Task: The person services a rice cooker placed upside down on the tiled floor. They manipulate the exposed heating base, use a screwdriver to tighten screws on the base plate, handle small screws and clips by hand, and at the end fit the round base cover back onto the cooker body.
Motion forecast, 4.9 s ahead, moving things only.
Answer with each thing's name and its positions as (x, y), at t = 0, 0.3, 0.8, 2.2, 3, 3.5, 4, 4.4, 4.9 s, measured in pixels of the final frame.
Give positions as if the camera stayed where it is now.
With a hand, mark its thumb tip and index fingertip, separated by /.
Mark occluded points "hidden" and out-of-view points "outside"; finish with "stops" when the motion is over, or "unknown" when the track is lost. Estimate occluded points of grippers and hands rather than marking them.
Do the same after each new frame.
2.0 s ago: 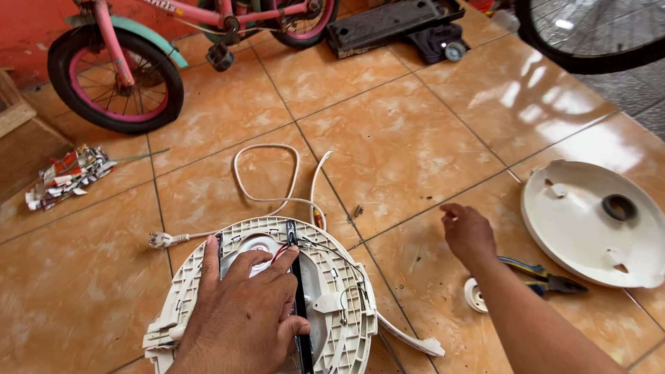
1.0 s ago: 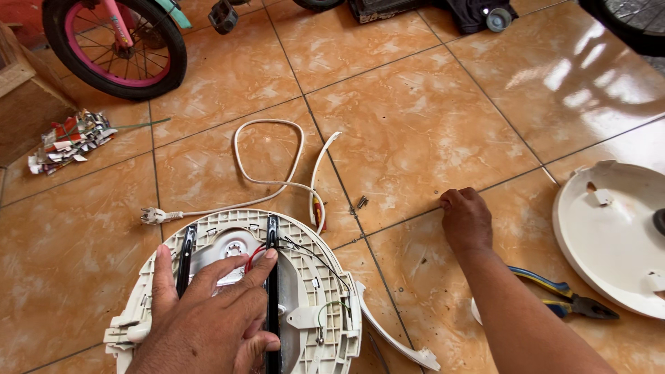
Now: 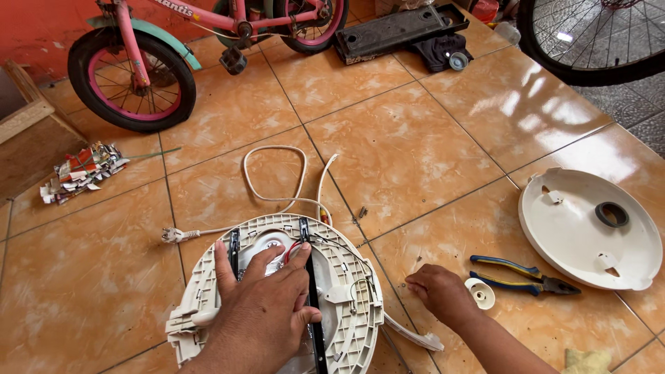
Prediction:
left hand: (314, 313)/(294, 308) (311, 316)/(302, 297) (306, 316)/(300, 283) (308, 313)/(303, 280) (328, 337)/(303, 340) outside/(423, 360) (451, 318)/(458, 320) (424, 272)/(434, 278) (358, 259)/(359, 261)
right hand: (411, 286)/(409, 281) (411, 293)/(407, 291) (401, 288)/(403, 284) (384, 297)/(386, 292) (403, 305)/(403, 298) (420, 311)/(424, 307) (459, 327)/(458, 309) (438, 275)/(429, 260) (409, 246)/(403, 237)

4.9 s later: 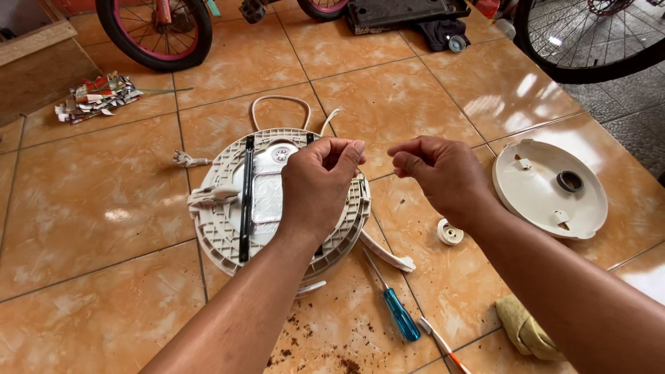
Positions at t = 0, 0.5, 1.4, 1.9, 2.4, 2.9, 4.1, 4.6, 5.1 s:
white rice cooker: (279, 208) (279, 208) (279, 208) (279, 208) (279, 208) (279, 208) (279, 208) (290, 207) (290, 242)
small metal screw: hidden hidden hidden outside (361, 333) (338, 304) hidden hidden hidden
left hand: (359, 144)/(359, 154) (261, 140)/(256, 147) (291, 351)/(291, 329) outside (348, 360)/(356, 333) (333, 308)/(341, 301) (262, 259)/(279, 248) (156, 189)/(200, 179) (153, 238)/(211, 213)
right hand: (399, 160)/(394, 155) (379, 151)/(378, 154) (439, 322)/(433, 308) outside (373, 338)/(374, 320) (349, 318)/(346, 303) (384, 232)/(385, 229) (391, 166)/(396, 163) (393, 201)/(399, 197)

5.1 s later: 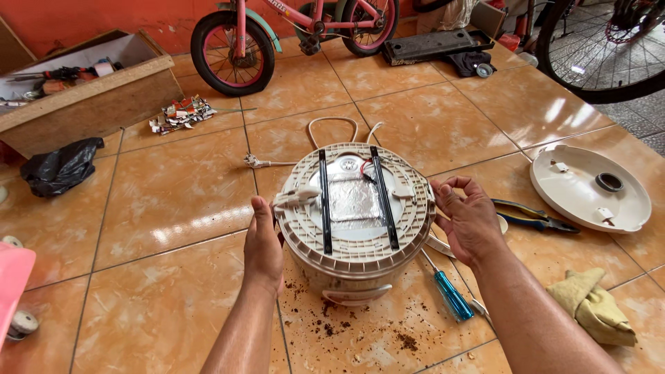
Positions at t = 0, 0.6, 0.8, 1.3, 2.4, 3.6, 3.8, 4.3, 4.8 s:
white rice cooker: (354, 218) (365, 266) stops
blue screwdriver handle: (453, 296) (453, 296) (453, 296) hidden (502, 264) (413, 314) (424, 322) (495, 281) (568, 247)
metal screwdriver shaft: (428, 260) hidden hidden hidden (463, 227) (330, 247) (326, 250) (280, 241) (388, 279)
small metal screw: hidden hidden hidden (439, 287) (397, 267) (293, 229) (275, 228) (242, 222) hidden
left hand: (251, 201)/(284, 196) (269, 259)/(248, 241) (404, 287)/(408, 283) (428, 288)/(430, 289) (384, 265)/(387, 263) (296, 236)/(299, 229) (276, 233)/(282, 228) (243, 227)/(245, 224) (452, 304)/(453, 293)
right hand: (444, 187)/(449, 185) (474, 240)/(475, 238) (485, 274)/(484, 269) (446, 296)/(451, 285) (504, 271)/(503, 269) (419, 327)/(420, 308) (428, 336)/(428, 315) (505, 303)/(494, 277) (638, 237)/(605, 209)

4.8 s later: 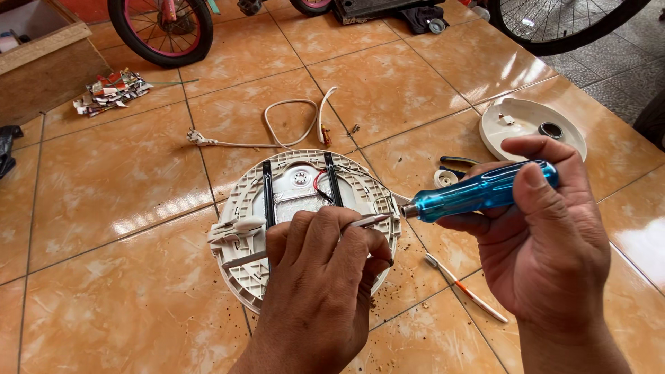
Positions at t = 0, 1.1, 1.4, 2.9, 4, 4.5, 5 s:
blue screwdriver handle: (483, 191) (451, 210) (434, 216) (534, 175) (554, 176) (563, 183) (568, 196)
metal screwdriver shaft: (306, 242) (312, 257) (304, 259) (409, 238) (411, 215) (412, 212) (412, 221)
left hand: (380, 260)/(378, 249) (374, 278)/(380, 269) (374, 280)/(375, 266) (374, 287)/(377, 283) (343, 229)/(351, 232) stops
right hand: (542, 173)/(518, 150) (459, 216)/(475, 175) (435, 227)/(457, 180) (498, 196)/(482, 185) (519, 193)/(489, 174) (520, 195)/(493, 174) (518, 215)/(497, 185)

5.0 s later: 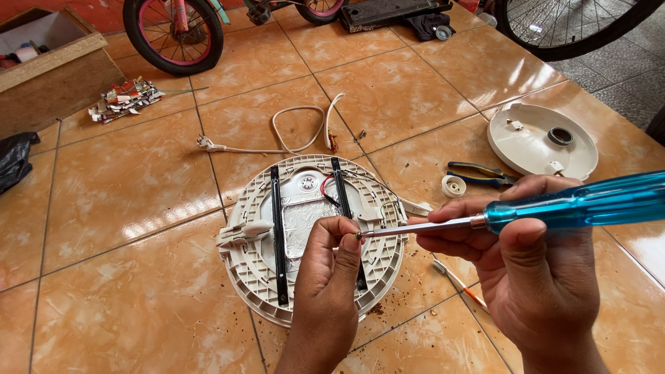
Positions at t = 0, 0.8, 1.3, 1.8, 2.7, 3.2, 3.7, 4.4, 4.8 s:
blue screwdriver handle: (582, 204) (508, 190) (450, 202) (449, 188) (426, 209) (395, 187) (392, 191) (393, 194) (378, 198)
metal screwdriver shaft: (421, 228) (398, 252) (380, 264) (380, 258) (372, 264) (364, 260) hidden hidden hidden
small metal screw: (359, 236) (363, 270) (361, 281) (362, 279) (363, 275) (362, 273) hidden hidden hidden
left hand: (353, 235)/(360, 238) (348, 278)/(363, 263) (330, 299)/(362, 276) (344, 288)/(359, 278) (355, 271)/(365, 271) (354, 267)/(365, 259) (370, 263)/(372, 252) (370, 259)/(377, 245) (372, 257)/(371, 246)
right hand: (530, 222)/(508, 192) (451, 226)/(448, 207) (413, 232)/(412, 214) (409, 223)/(410, 214) (391, 256)/(388, 233) (364, 245)/(388, 217) (361, 242)/(377, 215) (360, 237)/(387, 190) (350, 218)/(376, 166)

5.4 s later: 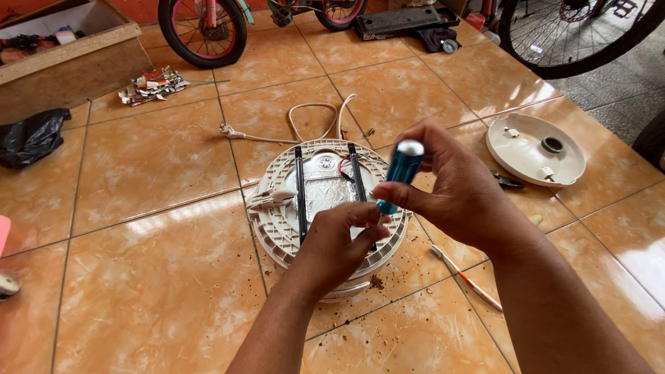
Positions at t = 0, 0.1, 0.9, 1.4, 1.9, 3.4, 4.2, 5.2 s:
blue screwdriver handle: (400, 175) (407, 177) (385, 177) (383, 175) (380, 177) (382, 81) (390, 74) (399, 170)
metal screwdriver shaft: hidden hidden (372, 227) (372, 225) (373, 225) (387, 119) (409, 146) (431, 227)
left hand: (381, 228)/(385, 222) (381, 226)/(384, 213) (379, 227)/(384, 220) (375, 227)/(382, 221) (372, 223)/(378, 220) (391, 117)/(393, 123) (411, 142)/(414, 147) (434, 222)/(436, 228)
right hand: (382, 193)/(390, 157) (380, 191)/(403, 153) (377, 190)/(377, 145) (380, 179)/(369, 143) (372, 183)/(375, 144) (421, 155)/(409, 133) (444, 217)/(425, 197) (449, 241)/(449, 240)

